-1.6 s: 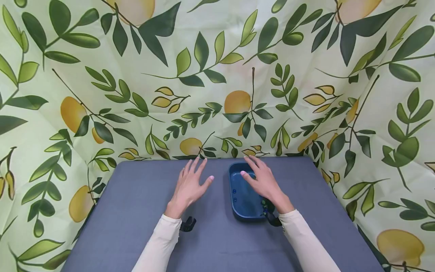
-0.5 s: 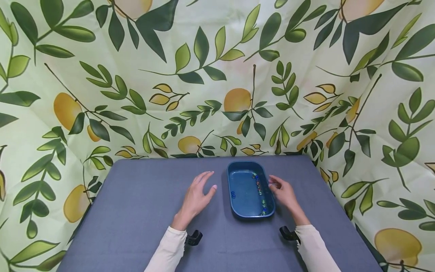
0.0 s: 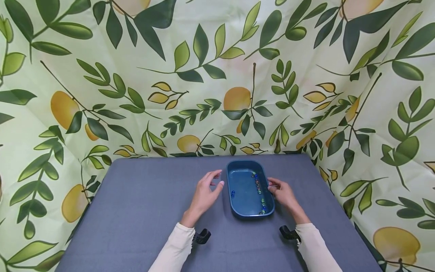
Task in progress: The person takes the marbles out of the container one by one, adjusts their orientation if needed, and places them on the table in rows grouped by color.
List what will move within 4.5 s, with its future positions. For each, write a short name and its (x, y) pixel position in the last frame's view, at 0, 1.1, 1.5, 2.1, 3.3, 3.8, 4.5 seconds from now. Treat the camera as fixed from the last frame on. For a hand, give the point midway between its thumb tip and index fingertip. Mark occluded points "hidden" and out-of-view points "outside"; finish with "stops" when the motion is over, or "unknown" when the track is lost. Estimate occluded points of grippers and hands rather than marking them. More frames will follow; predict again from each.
green glass marble: (260, 192) (260, 192) (260, 192) (259, 192) (262, 186) (250, 178) (219, 174)
left hand: (225, 178) (259, 179) (260, 186) (261, 192) (265, 188) (254, 178) (222, 174)

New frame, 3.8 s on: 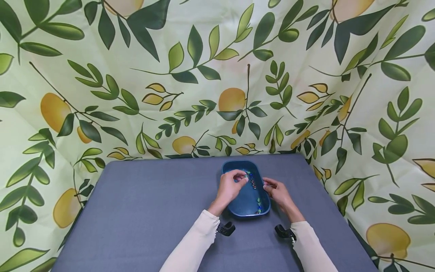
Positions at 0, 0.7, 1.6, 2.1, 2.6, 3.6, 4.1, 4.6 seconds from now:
green glass marble: (246, 178) (215, 175) (199, 187) (205, 190) stops
left hand: (250, 178) (217, 175) (201, 189) (207, 192) (209, 193) (223, 177) (252, 179) (259, 190)

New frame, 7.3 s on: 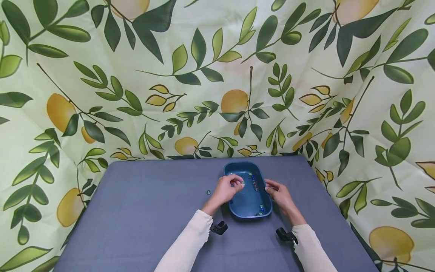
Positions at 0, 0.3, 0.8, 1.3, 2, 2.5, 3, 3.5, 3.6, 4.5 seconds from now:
green glass marble: (243, 184) (232, 182) (212, 183) (200, 187) (200, 191) stops
left hand: (246, 186) (235, 183) (214, 184) (202, 189) (201, 193) (201, 195) (199, 186) (219, 178) (223, 178) (251, 183)

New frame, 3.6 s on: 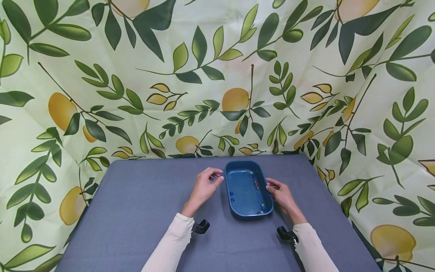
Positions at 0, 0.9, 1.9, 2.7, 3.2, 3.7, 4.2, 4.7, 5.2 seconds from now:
green glass marble: hidden hidden (262, 201) (259, 195) (259, 193) (256, 183) (246, 173) (232, 170) (210, 174)
left hand: (224, 177) (252, 181) (261, 190) (263, 195) (262, 194) (259, 185) (248, 175) (234, 172) (212, 174)

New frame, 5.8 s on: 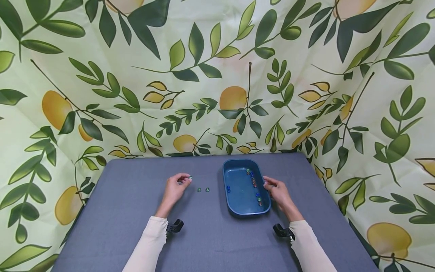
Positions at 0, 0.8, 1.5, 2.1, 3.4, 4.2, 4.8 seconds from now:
green glass marble: (190, 178) (190, 189) (191, 189) hidden (191, 190) stops
left hand: (191, 180) (192, 191) (191, 189) (214, 175) (260, 191) (263, 199) (263, 201)

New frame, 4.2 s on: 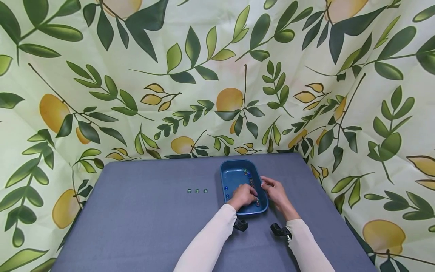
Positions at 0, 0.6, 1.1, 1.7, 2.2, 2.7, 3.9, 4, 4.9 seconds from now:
green glass marble: (257, 199) (256, 199) (253, 190) (236, 178) (218, 174) (193, 180) (181, 191) stops
left hand: (261, 199) (261, 200) (257, 191) (239, 180) (220, 176) (194, 182) (182, 193) (183, 193) (179, 190)

